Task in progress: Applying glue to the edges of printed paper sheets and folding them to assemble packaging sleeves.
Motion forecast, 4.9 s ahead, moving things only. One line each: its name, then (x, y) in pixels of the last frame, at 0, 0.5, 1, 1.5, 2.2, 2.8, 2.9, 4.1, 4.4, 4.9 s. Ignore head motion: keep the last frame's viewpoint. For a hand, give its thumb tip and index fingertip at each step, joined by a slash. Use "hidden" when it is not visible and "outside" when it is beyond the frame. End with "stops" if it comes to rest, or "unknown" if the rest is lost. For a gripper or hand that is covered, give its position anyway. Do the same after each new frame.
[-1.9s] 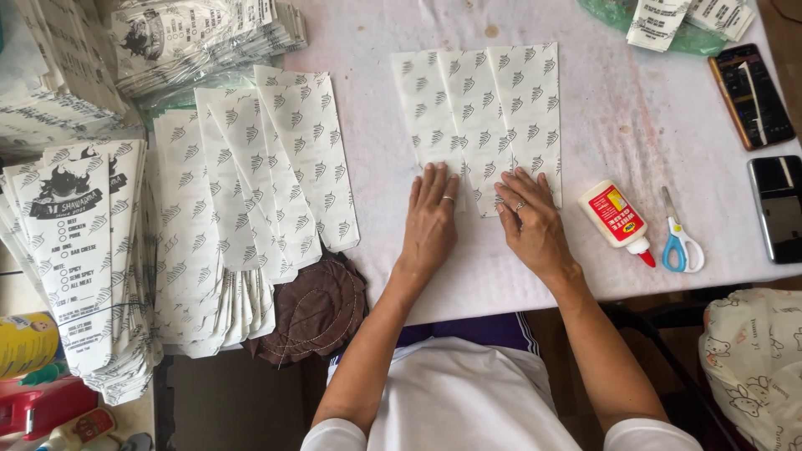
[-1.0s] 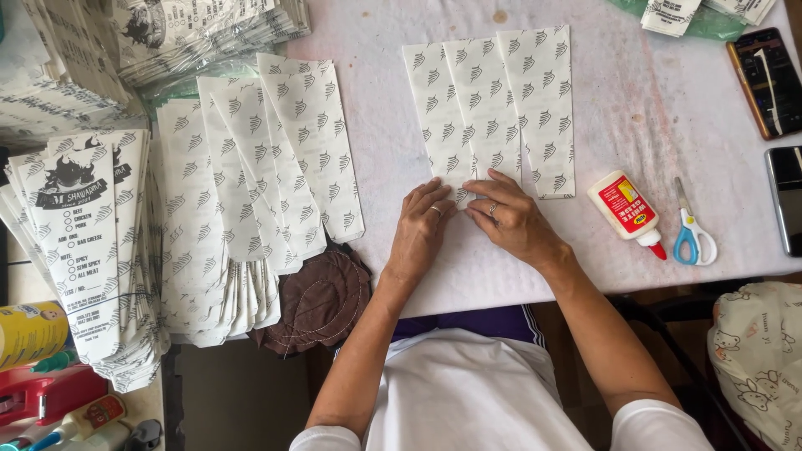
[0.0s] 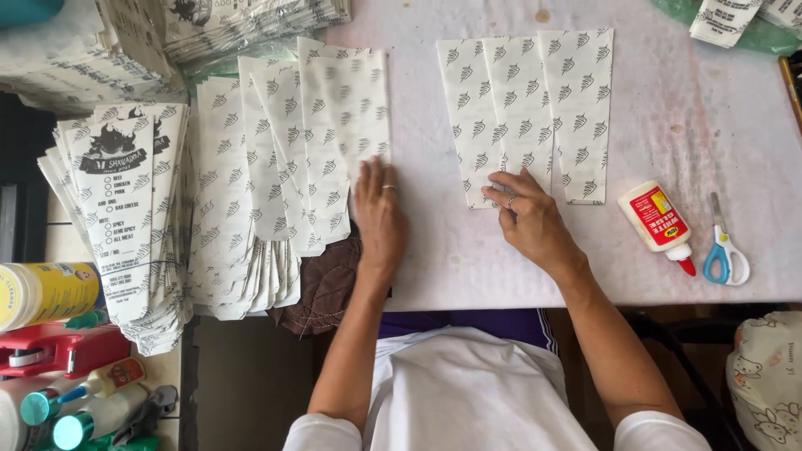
white printed paper sleeve: (362, 128) (439, 122) (441, 121) stops
white printed paper sleeve: (321, 135) (321, 135) (321, 135) (321, 135) (351, 130) (382, 117) (383, 118) (385, 126) (385, 124) (379, 122)
left hand: (385, 201)/(394, 171) (438, 207)/(438, 192) (445, 215)/(440, 208) (442, 205)/(438, 201) (377, 195)/(378, 170) (398, 206)/(400, 193) (395, 217)/(393, 200) (390, 211)/(386, 205) (381, 214)/(387, 204) (395, 202)/(415, 186)
right hand: (504, 206)/(486, 191) (491, 205)/(475, 190) (458, 218)/(456, 207) (454, 209)/(461, 207) (462, 211)/(448, 197) (438, 212)/(426, 196) (415, 214)/(409, 197) (399, 212)/(410, 208) (408, 206)/(407, 208) (634, 232)/(667, 192)

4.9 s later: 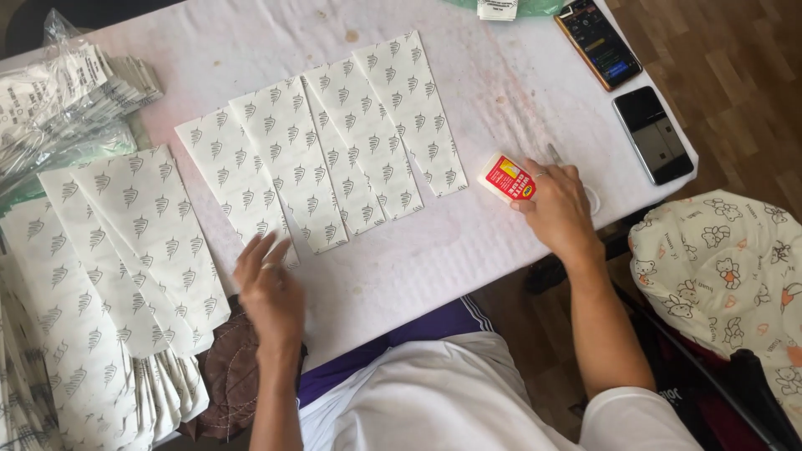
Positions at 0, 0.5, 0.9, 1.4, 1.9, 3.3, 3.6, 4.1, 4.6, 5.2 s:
white glue bottle with red cap: (515, 183) (549, 159) (491, 173) (494, 170) (495, 169) (462, 181) (441, 189) (447, 188) (483, 176) (396, 200)
left hand: (280, 262)/(293, 239) (442, 180)/(444, 176) (444, 204)/(442, 175) (446, 203)/(441, 171) (436, 183)/(439, 171) (408, 220)/(401, 194) (411, 220)/(401, 192) (393, 203)/(399, 191) (368, 199)/(377, 194) (365, 242)/(349, 218)
right hand: (506, 204)/(517, 160) (528, 173)/(560, 143) (481, 186)/(506, 159) (480, 183)/(505, 161) (480, 182)/(505, 157) (453, 192)/(468, 166) (435, 204)/(452, 179) (439, 200)/(456, 176) (470, 183)/(489, 158) (393, 215)/(404, 188)

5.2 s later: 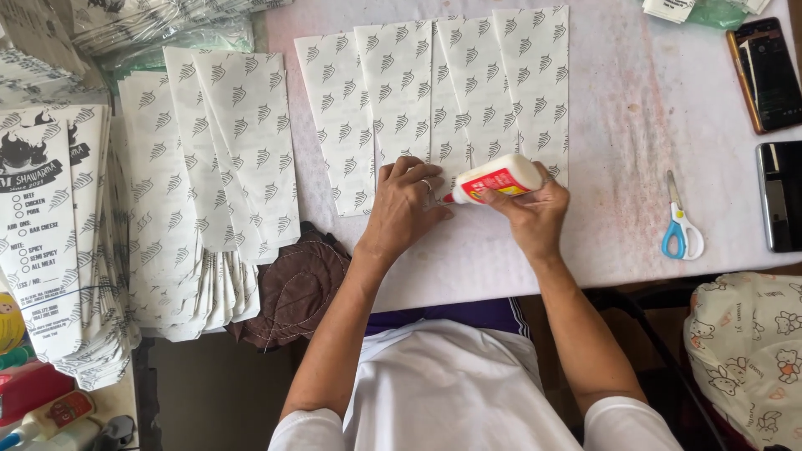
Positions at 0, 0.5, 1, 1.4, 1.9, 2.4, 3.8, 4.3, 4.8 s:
white glue bottle with red cap: (496, 180) (524, 178) (541, 174) (472, 179) (472, 180) (442, 184) (415, 183) (411, 187) (429, 178)
left hand: (449, 212)/(442, 184) (445, 195)/(441, 180) (430, 182)/(441, 177) (401, 208)/(400, 189) (404, 211)/(402, 190) (391, 194)/(402, 189) (349, 212)/(346, 191) (328, 204)/(345, 195) (329, 194)/(345, 192)
right hand: (485, 195)/(507, 171) (509, 187)/(533, 166) (526, 182)/(550, 164) (461, 193)/(482, 169) (460, 194)/(480, 171) (434, 199)/(453, 177) (404, 198)/(422, 174) (399, 203)/(415, 180) (419, 189)/(439, 166)

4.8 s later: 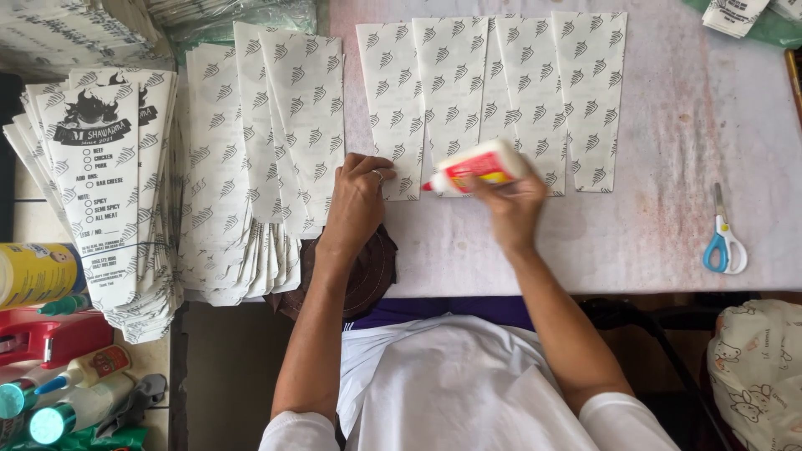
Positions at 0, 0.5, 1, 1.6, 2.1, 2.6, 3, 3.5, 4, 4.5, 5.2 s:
white glue bottle with red cap: (479, 168) (519, 181) (517, 180) (531, 173) (696, 196) (695, 202) stops
left hand: (378, 177)/(394, 175) (446, 190)/(452, 170) (434, 174)/(452, 171) (433, 173)/(453, 172) (517, 170)/(522, 160) (579, 187)/(583, 181) (586, 185)/(581, 186) (570, 181)/(570, 178) (579, 180)/(577, 171) (573, 183)/(574, 173) (534, 200)/(530, 196)
right hand: (467, 178)/(490, 157) (505, 190)/(531, 168) (504, 189)/(528, 169) (532, 178)/(553, 163) (700, 182)/(709, 172) (615, 188)/(615, 185) (611, 188)/(613, 188) (609, 183)/(622, 188) (608, 188)/(619, 177) (601, 184)/(622, 176) (570, 196)/(569, 190)

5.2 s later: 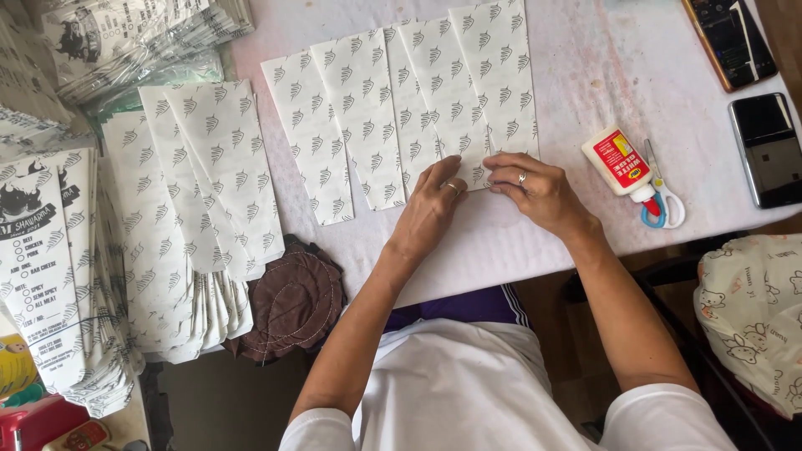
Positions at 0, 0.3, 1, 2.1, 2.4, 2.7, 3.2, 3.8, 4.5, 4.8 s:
left hand: (464, 193)/(459, 190) (463, 187)/(456, 189) (452, 180)/(452, 170) (416, 200)/(413, 198) (417, 194)/(411, 197) (413, 190)/(410, 190) (428, 187)/(411, 182) (376, 208)/(376, 197) (376, 203)/(370, 207) (371, 205)/(366, 198)
right hand: (491, 184)/(487, 179) (488, 177)/(490, 180) (488, 177)/(492, 167) (445, 190)/(439, 188) (442, 186)/(444, 187) (441, 184)/(450, 184) (437, 185)/(440, 176) (415, 195)/(407, 184) (396, 195)/(405, 198) (389, 197)/(398, 190)

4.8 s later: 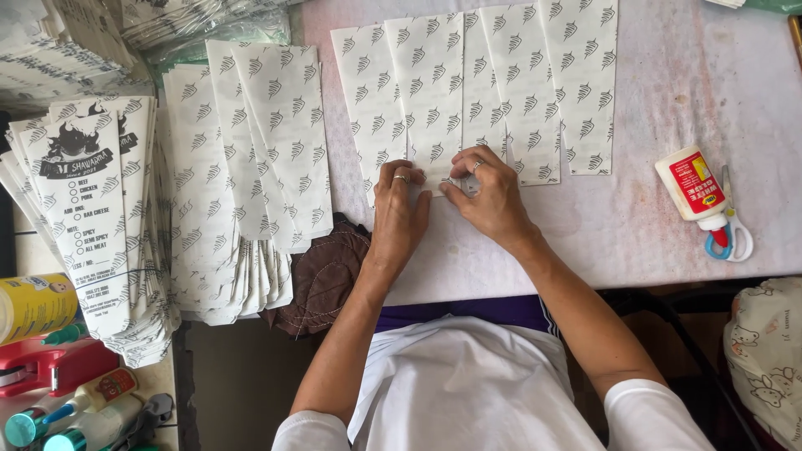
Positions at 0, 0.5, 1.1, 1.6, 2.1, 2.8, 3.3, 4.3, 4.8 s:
white printed paper sleeve: (583, 81) (583, 81) (583, 81) (583, 81) (583, 81) (583, 81) (576, 78) (487, 124) (423, 108)
white printed paper sleeve: (524, 89) (524, 89) (524, 89) (524, 89) (524, 89) (524, 89) (524, 89) (481, 128) (420, 110)
white printed paper sleeve: (482, 101) (482, 101) (482, 101) (482, 101) (482, 101) (482, 101) (482, 101) (476, 129) (418, 108)
white printed paper sleeve: (429, 101) (429, 102) (429, 103) (429, 103) (429, 103) (429, 103) (429, 103) (476, 97) (417, 103)
white printed paper sleeve: (370, 109) (370, 109) (373, 111) (373, 108) (371, 111) (369, 109) (369, 107) (455, 122) (412, 105)
left hand: (423, 195)/(420, 187) (437, 189)/(420, 177) (373, 208)/(372, 202) (373, 201)/(369, 205) (369, 201)/(366, 195) (367, 196)/(363, 190) (369, 153)/(344, 125) (459, 113)/(432, 98) (373, 115)/(416, 101)
right hand: (444, 189)/(456, 183) (455, 187)/(455, 182) (403, 206)/(399, 198) (398, 197)/(406, 199) (392, 197)/(396, 186) (394, 195)/(398, 185) (555, 101)/(603, 69) (480, 126)/(497, 93) (495, 122)/(489, 113)

